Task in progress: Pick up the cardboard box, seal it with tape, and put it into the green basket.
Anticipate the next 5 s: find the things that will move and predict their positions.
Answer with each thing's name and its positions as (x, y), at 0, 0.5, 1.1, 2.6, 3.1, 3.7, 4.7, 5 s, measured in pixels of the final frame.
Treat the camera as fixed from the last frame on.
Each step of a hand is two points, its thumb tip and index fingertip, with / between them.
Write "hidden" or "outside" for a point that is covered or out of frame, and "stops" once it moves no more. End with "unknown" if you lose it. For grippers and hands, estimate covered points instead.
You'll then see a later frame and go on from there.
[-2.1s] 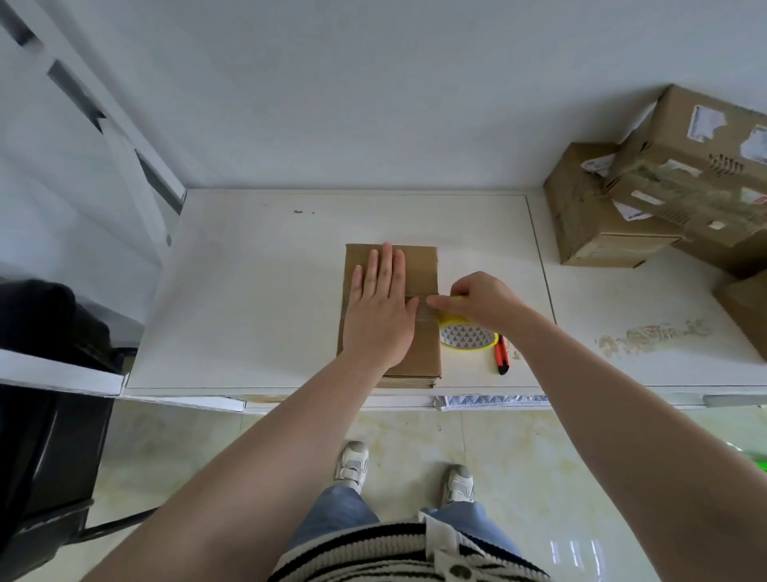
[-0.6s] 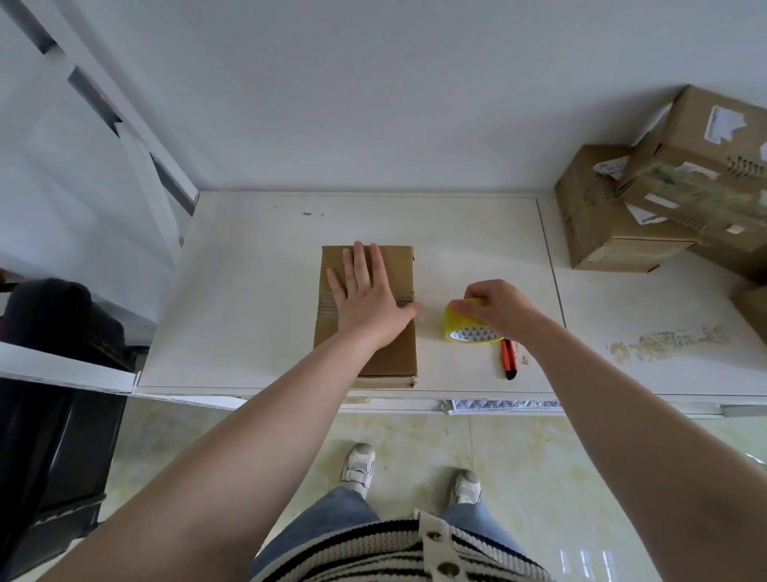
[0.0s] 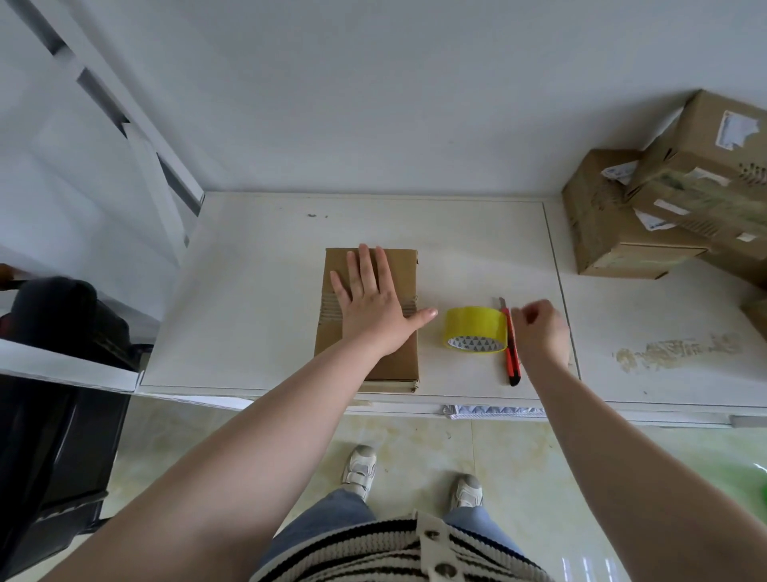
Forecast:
yellow tape roll: (475, 329) (475, 329) (475, 329) (475, 329) (490, 346) (465, 324) (455, 321) (453, 323)
red utility knife: (511, 344) (495, 268) (470, 354) (508, 368) stops
left hand: (435, 306)/(374, 246) (433, 298)/(375, 246) (420, 302)/(372, 246) (420, 303)/(373, 248) (444, 297)/(425, 260) (456, 290)/(446, 297) (456, 278)/(439, 274) (458, 275)/(443, 225)
right hand: (514, 305)/(520, 316) (497, 252)/(494, 265) (453, 331)/(457, 344) (446, 317)/(441, 322) (490, 318)/(477, 309) (459, 298)/(470, 254) (462, 273)/(454, 274) (463, 274)/(451, 278)

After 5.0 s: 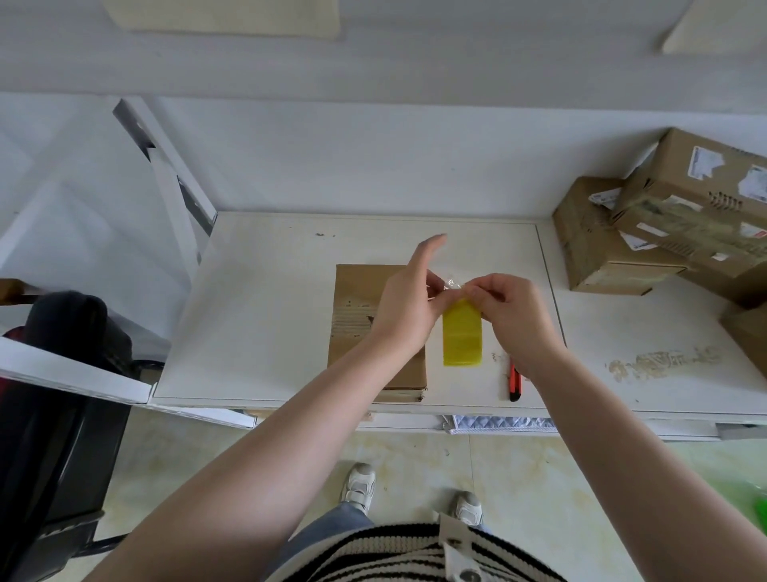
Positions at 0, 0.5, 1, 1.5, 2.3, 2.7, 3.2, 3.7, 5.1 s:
small flat cardboard box: (376, 330) (376, 330) (376, 330) (376, 330) (376, 330) (379, 329) (380, 328) (383, 331) (404, 317)
yellow tape roll: (463, 332) (444, 332) (449, 314) (480, 321) (477, 336) stops
left hand: (465, 289)/(451, 244) (460, 286)/(447, 288) (433, 271)/(431, 282) (468, 287)/(470, 283) (370, 295)/(345, 270) (389, 313)/(347, 303) (388, 315)/(342, 299) (406, 308)/(385, 262) (370, 300)/(355, 293)
right hand: (469, 288)/(459, 292) (454, 291)/(452, 293) (484, 289)/(462, 302) (509, 300)/(501, 305) (489, 295)/(480, 287) (417, 325)/(409, 326) (419, 324)/(420, 321) (418, 323)/(421, 323) (403, 299)/(427, 260)

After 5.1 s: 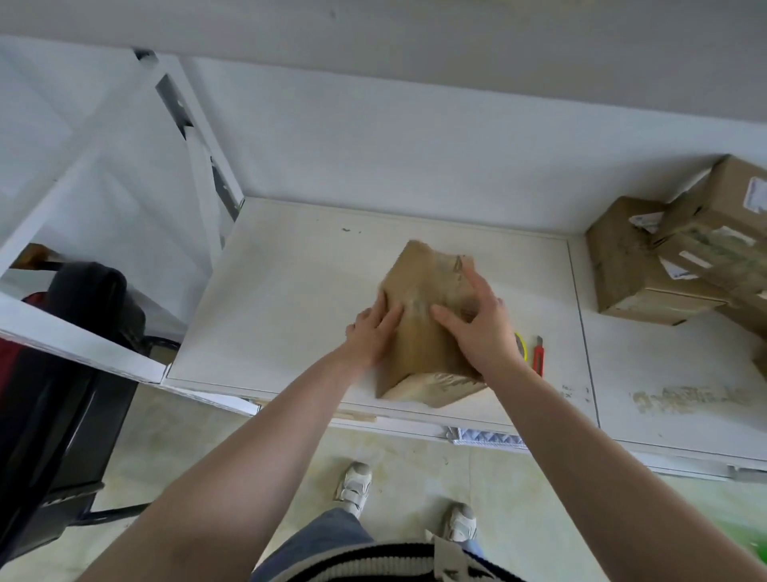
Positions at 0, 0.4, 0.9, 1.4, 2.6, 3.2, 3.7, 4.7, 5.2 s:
small flat cardboard box: (431, 324) (431, 329) (430, 333) (388, 337) (545, 351) outside outside outside outside
left hand: (397, 303)/(380, 293) (421, 307)/(391, 289) (450, 304)/(425, 259) (361, 294)/(345, 281) (555, 342)/(572, 275) outside outside outside outside
right hand: (433, 306)/(461, 268) (440, 308)/(460, 288) (455, 309)/(453, 285) (423, 321)/(451, 308) (596, 341)/(611, 320) outside outside outside outside

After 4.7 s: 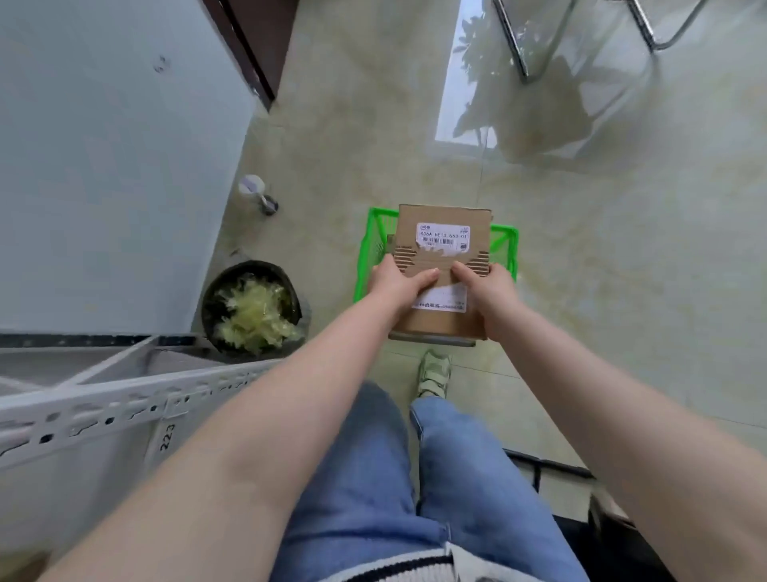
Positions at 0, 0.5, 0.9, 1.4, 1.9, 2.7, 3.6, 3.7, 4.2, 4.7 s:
small flat cardboard box: (440, 274) (415, 251) (401, 255) (401, 251) (387, 230) hidden hidden hidden hidden hidden
left hand: (440, 271)/(407, 263) (412, 254)/(391, 252) (397, 261)/(380, 256) (393, 254)/(373, 250) (335, 275)/(338, 274) outside outside outside unknown
right hand: (450, 261)/(464, 265) (421, 253)/(430, 256) (406, 257)/(416, 259) (410, 254)/(430, 256) (355, 254)/(357, 258) outside outside outside unknown

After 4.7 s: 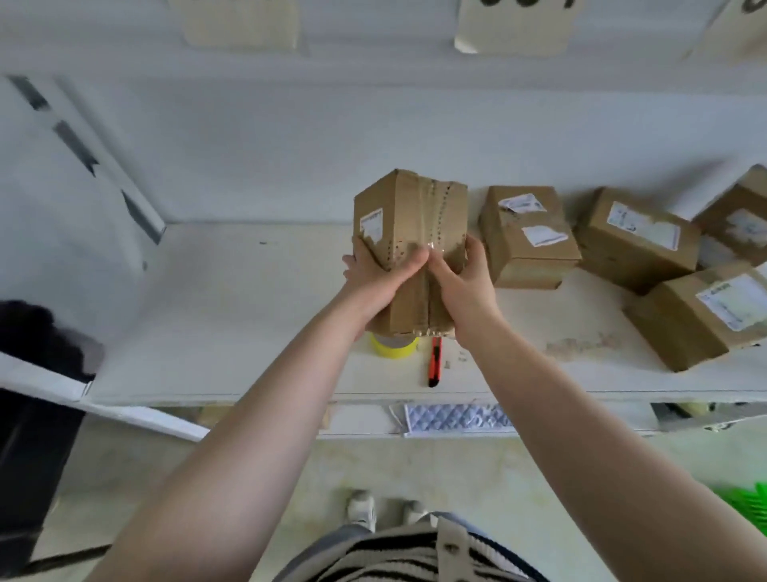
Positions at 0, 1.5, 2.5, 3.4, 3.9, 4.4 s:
yellow tape roll: (394, 341) (394, 341) (356, 280) (330, 294) (343, 292) (347, 298)
cardboard box with torn labels: (411, 250) (290, 316) (326, 314) stops
left hand: (429, 245)/(382, 239) (296, 303)/(274, 306) (302, 273)/(277, 264) (301, 285)/(298, 287) (279, 275)/(273, 280) (278, 294)/(274, 300)
right hand: (423, 246)/(443, 239) (304, 305)/(318, 306) (377, 280)/(371, 282) (322, 281)/(336, 293) (316, 266)/(349, 279) (305, 277)/(339, 277)

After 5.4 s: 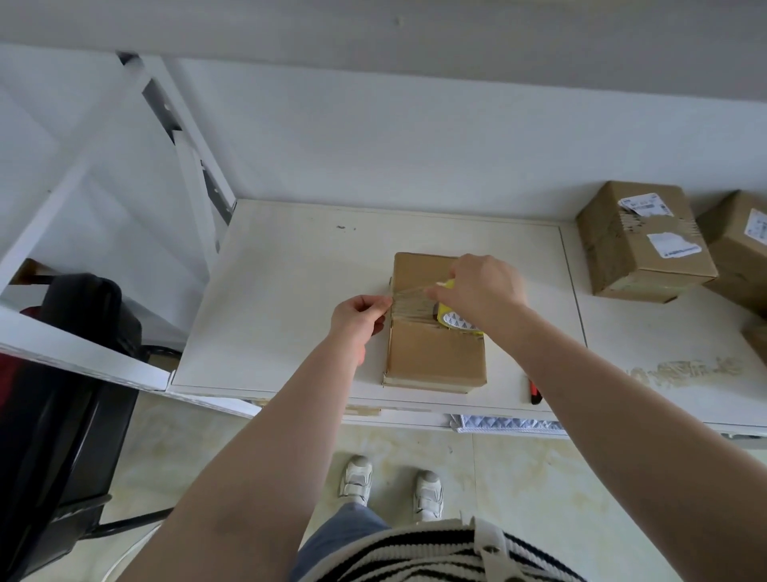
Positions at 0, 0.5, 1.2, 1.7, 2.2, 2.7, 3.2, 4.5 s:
yellow tape roll: (463, 306) (461, 307) (462, 307) (463, 307) (460, 308) (460, 307) (461, 308) (500, 314)
left hand: (389, 300)/(387, 306) (389, 301)/(388, 307) (386, 296)/(373, 301) (389, 292)/(385, 317) (391, 297)/(385, 321) (389, 297)/(385, 324) (388, 297)/(385, 317) (401, 303)/(395, 330)
right hand: (428, 281)/(454, 281) (426, 280)/(452, 281) (425, 282)/(453, 283) (431, 282)/(455, 284) (425, 285)/(451, 289) (428, 283)/(451, 286) (426, 282)/(451, 287) (454, 279)/(485, 293)

